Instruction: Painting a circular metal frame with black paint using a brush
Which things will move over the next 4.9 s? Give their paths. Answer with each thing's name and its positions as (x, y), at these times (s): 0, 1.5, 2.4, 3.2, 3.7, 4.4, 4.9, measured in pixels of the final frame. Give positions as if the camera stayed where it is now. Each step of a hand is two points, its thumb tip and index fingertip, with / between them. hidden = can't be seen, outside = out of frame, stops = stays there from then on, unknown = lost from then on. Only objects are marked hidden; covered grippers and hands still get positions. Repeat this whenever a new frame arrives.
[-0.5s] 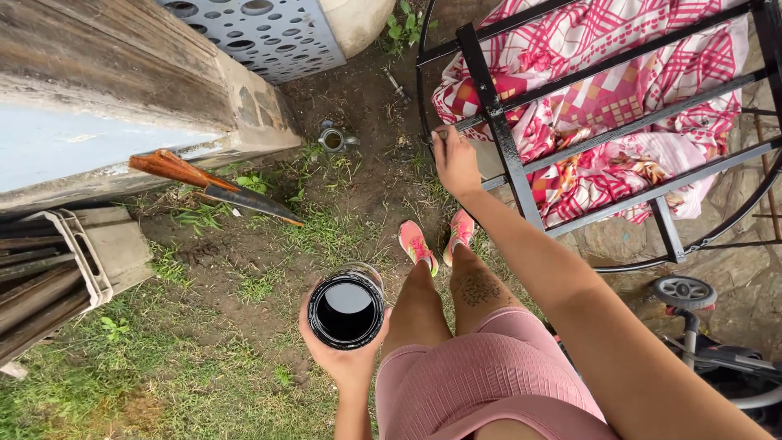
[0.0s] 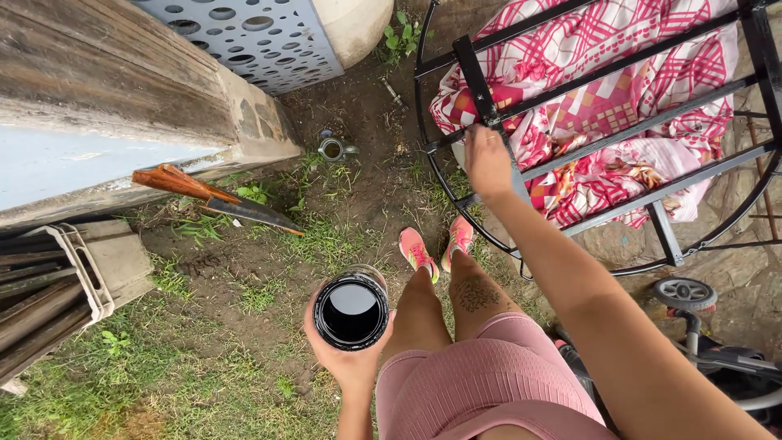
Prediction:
open can of black paint: (352, 308) (371, 297) (374, 289) (375, 293) (379, 294) (381, 299) (378, 310)
thin paintbrush: hidden (462, 88) (447, 98) (457, 99) (441, 98) (456, 82) (500, 102)
left hand: (390, 314)/(316, 295) (407, 308)/(335, 285) (415, 296)/(338, 277) (416, 300)/(339, 284) (418, 303)/(343, 287) (421, 305)/(343, 290) (417, 316)/(341, 303)
right hand: (469, 134)/(472, 133) (466, 104)/(463, 98) (448, 103)/(445, 93) (454, 95)/(448, 94) (443, 100)/(437, 97) (460, 95)/(454, 94) (444, 107)/(441, 98)

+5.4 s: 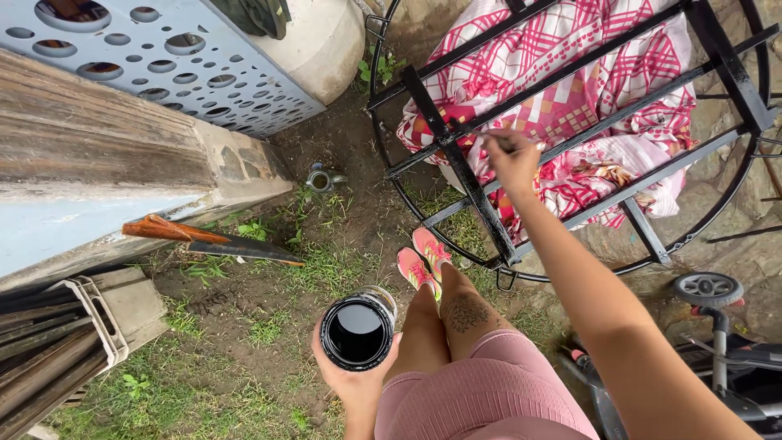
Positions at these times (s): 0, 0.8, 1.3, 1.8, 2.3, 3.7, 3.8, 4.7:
open can of black paint: (359, 330) (357, 312) (389, 305) (559, 272) (672, 218) (599, 322) (597, 319) (631, 266)
thin paintbrush: (495, 139) (491, 113) (537, 90) (654, 18) (728, 41) (535, 170) (546, 165) outside
left hand: (395, 337)/(324, 318) (394, 321)/(327, 297) (429, 312)/(357, 290) (598, 272)/(522, 273) (711, 220)/(634, 211) (634, 317)/(563, 326) (632, 314)/(561, 324) (666, 267)/(596, 264)
right hand: (491, 141)/(486, 136) (482, 111)/(486, 117) (528, 87)/(526, 90) (648, 18)/(649, 22) (748, 37)/(748, 31) (524, 173)/(523, 174) (541, 166)/(536, 164) outside

